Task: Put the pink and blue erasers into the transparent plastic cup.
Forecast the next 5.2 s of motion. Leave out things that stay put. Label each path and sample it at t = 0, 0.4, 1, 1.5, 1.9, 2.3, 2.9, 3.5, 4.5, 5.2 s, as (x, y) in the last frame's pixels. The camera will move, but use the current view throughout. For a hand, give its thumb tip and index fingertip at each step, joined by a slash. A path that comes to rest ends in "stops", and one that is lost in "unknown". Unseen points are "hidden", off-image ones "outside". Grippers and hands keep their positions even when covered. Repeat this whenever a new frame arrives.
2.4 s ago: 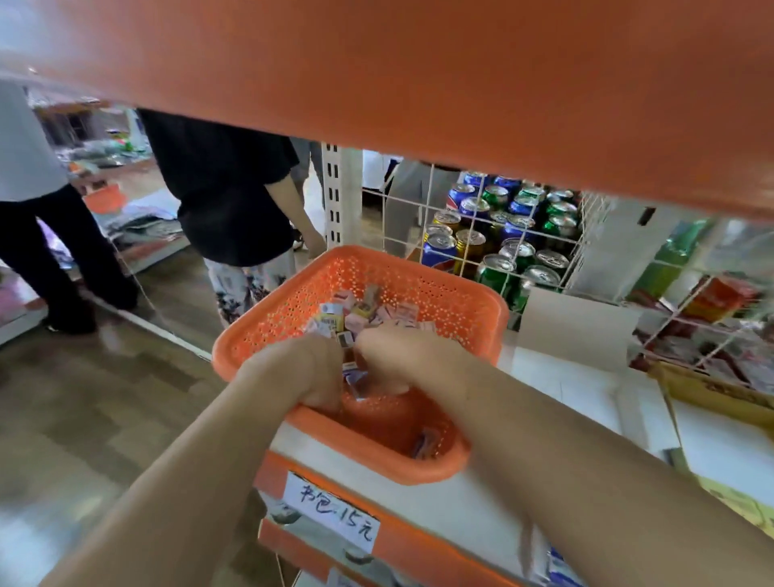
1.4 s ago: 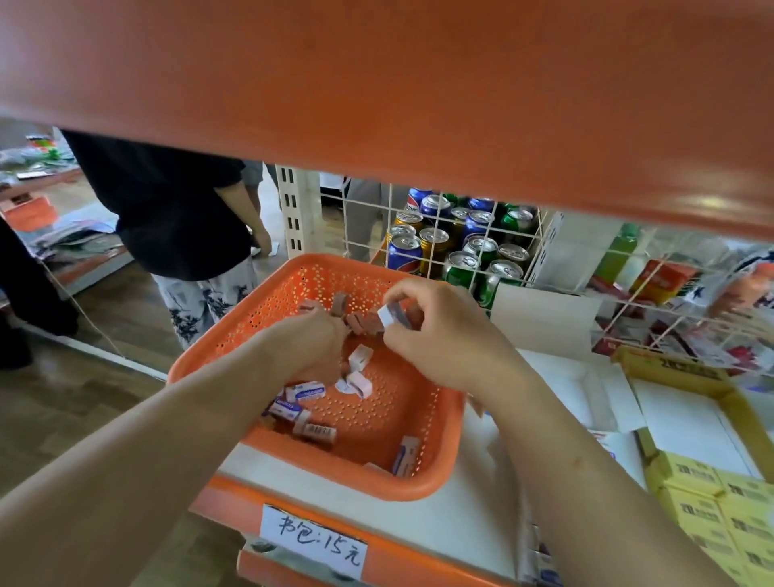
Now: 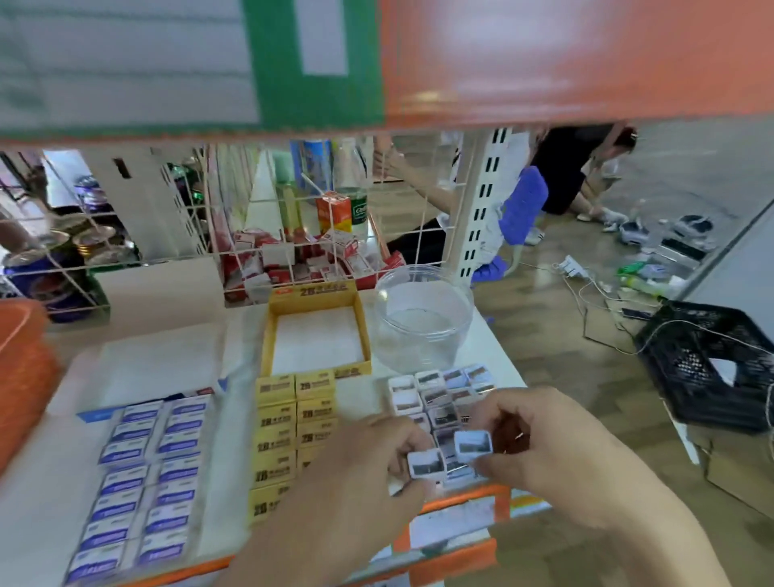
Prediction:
blue pencil sharpener: (473, 443) (462, 461) (459, 463) hidden hidden hidden hidden hidden (462, 462) (462, 462)
pink pencil sharpener: outside outside outside outside outside outside outside outside (395, 381) (460, 366)
pink pencil sharpener: hidden hidden hidden hidden hidden hidden hidden outside (453, 384) (483, 362)
left hand: (441, 471)/(443, 441) (441, 477)/(442, 452) (442, 477)/(429, 464) (316, 406)/(309, 355) outside outside outside outside (408, 385)/(421, 363) (470, 356)/(465, 347)
right hand: (472, 467)/(468, 442) (469, 476)/(467, 457) (463, 470)/(469, 447) (352, 425)/(341, 379) outside outside outside outside (445, 399)/(443, 374) (487, 365)/(478, 349)

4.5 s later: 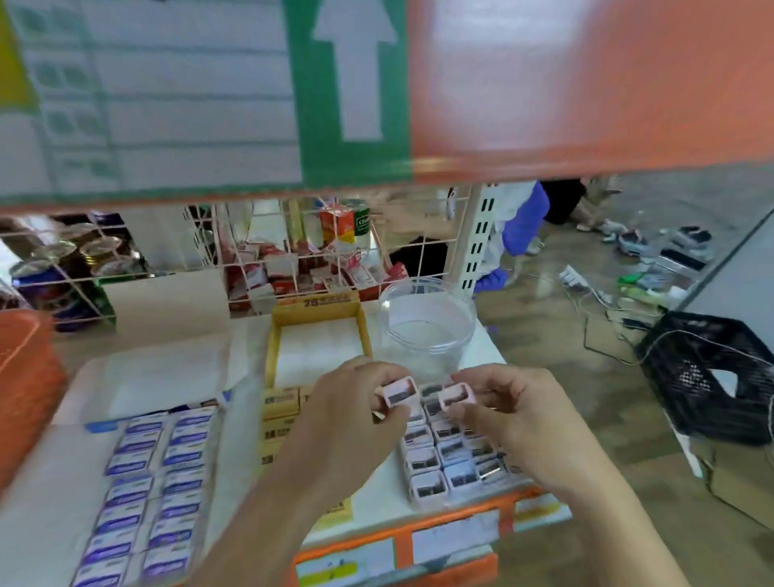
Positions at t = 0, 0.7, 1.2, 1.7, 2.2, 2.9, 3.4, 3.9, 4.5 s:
pink pencil sharpener: (399, 392) (463, 377) (459, 381) (455, 384) hidden hidden hidden hidden hidden
pink pencil sharpener: (456, 396) (484, 373) (482, 376) (481, 379) hidden hidden hidden hidden hidden
pink pencil sharpener: hidden hidden hidden hidden hidden hidden hidden outside (48, 375)
pink pencil sharpener: hidden hidden hidden hidden hidden hidden hidden outside (169, 376)
left hand: (412, 396)/(426, 375) (473, 367)/(468, 359) (465, 372)/(461, 373) (460, 376)/(465, 352) (361, 364)/(356, 331) outside outside outside (73, 376)/(87, 365)
right hand: (449, 411)/(446, 385) (490, 377)/(480, 361) (490, 378)/(476, 368) (498, 378)/(471, 358) (391, 380)/(372, 347) outside outside outside (170, 391)/(156, 369)

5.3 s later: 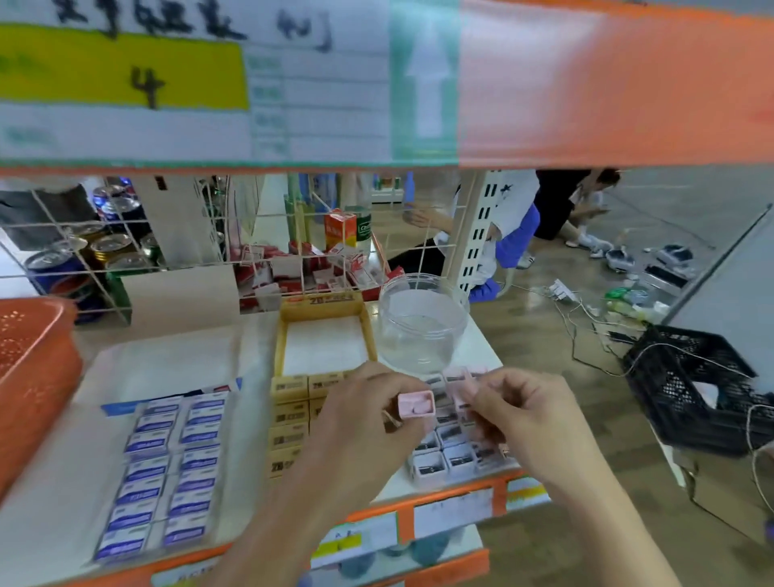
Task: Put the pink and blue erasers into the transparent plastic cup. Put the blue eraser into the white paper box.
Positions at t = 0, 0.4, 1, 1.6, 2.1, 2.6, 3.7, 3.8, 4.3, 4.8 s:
pink pencil sharpener: (416, 404) (447, 396) (466, 380) (469, 390) (466, 391) (467, 390) hidden hidden hidden hidden
pink pencil sharpener: (469, 386) (496, 403) (502, 384) (495, 385) stops
left hand: (433, 416)/(438, 392) (447, 382)/(466, 387) (482, 383)/(482, 358) (487, 387)/(482, 357) (485, 384)/(476, 339) (485, 383)/(479, 364) (399, 362)/(387, 322) (340, 364)/(324, 325) outside outside
right hand: (461, 383)/(470, 408) (494, 387)/(491, 393) (490, 392)/(489, 382) (494, 395)/(498, 374) (490, 392)/(486, 358) (490, 395)/(495, 378) (420, 369)/(416, 345) (363, 363)/(358, 338) outside outside

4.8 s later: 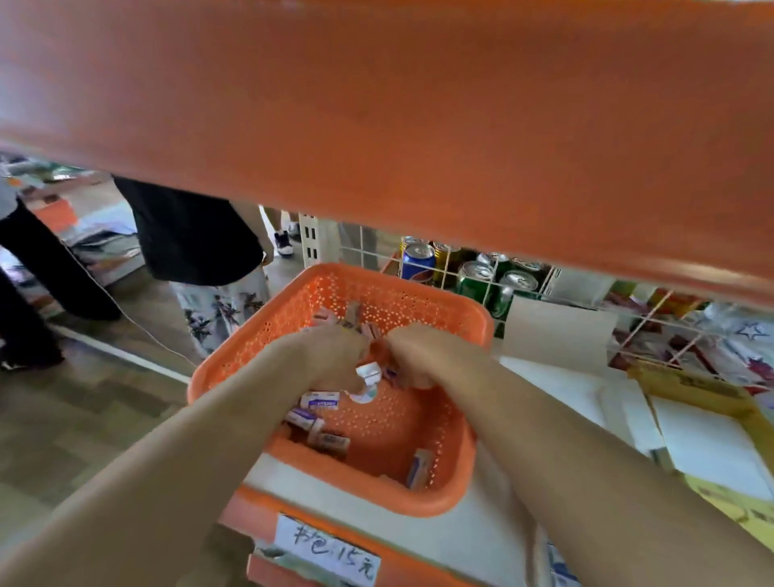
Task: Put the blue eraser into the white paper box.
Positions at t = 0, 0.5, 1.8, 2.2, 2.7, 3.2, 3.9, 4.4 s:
white pencil sharpener: (369, 373) (355, 372) outside outside outside outside outside outside
left hand: (362, 385)/(358, 363) (352, 380)/(346, 372) outside outside outside outside outside outside
right hand: (400, 375)/(393, 360) (380, 351)/(376, 347) outside outside outside outside outside outside

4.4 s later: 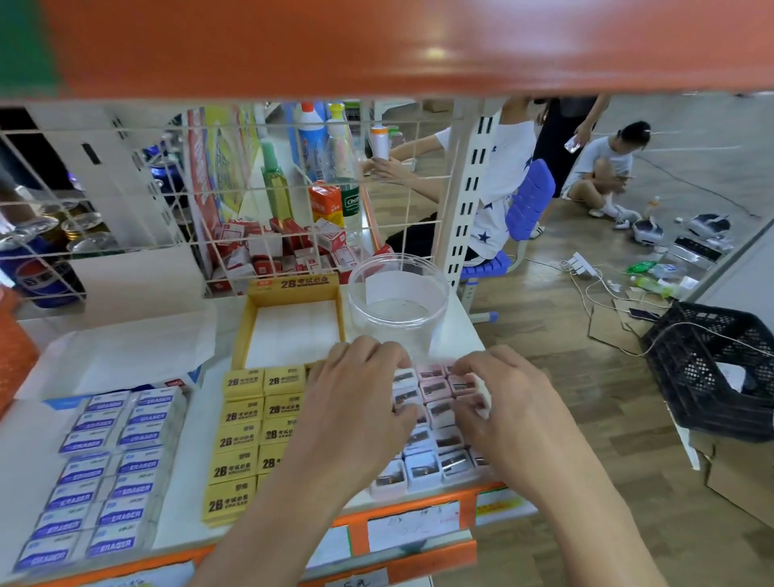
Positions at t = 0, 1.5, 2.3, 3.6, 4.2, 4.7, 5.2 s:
blue and white eraser: hidden hidden (20, 404) (37, 474) (34, 468) stops
blue and white eraser: hidden hidden (117, 415) (111, 461) stops
left hand: (431, 385)/(420, 343) outside (31, 403)/(71, 368) (76, 485)/(22, 465) (69, 455)/(46, 433) outside outside
right hand: (455, 396)/(447, 367) outside (133, 436)/(90, 431) (106, 458)/(98, 436) (104, 448)/(87, 422) outside outside

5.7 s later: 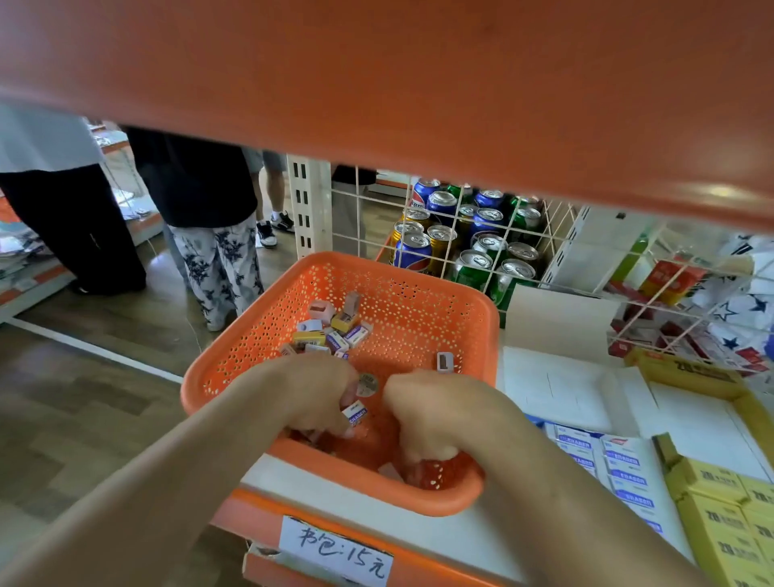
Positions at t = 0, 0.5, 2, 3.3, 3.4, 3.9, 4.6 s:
blue and white eraser: (353, 413) (461, 383) (616, 540) hidden hidden hidden hidden
blue and white eraser: (460, 429) (496, 382) (645, 545) hidden hidden hidden hidden
blue and white eraser: (339, 366) (339, 366) (339, 366) (339, 366) (339, 366) (340, 382) (404, 337)
left hand: (354, 427)/(349, 401) (457, 390)/(463, 385) (585, 552)/(600, 538) (326, 366)/(337, 365) (296, 363)/(305, 360) (296, 403)/(318, 379) (359, 381)/(356, 376)
right hand: (393, 447)/(416, 428) (508, 370)/(485, 353) (649, 548)/(651, 531) (447, 390)/(437, 365) (401, 381)/(393, 361) (357, 385)/(346, 378) (400, 343)/(395, 338)

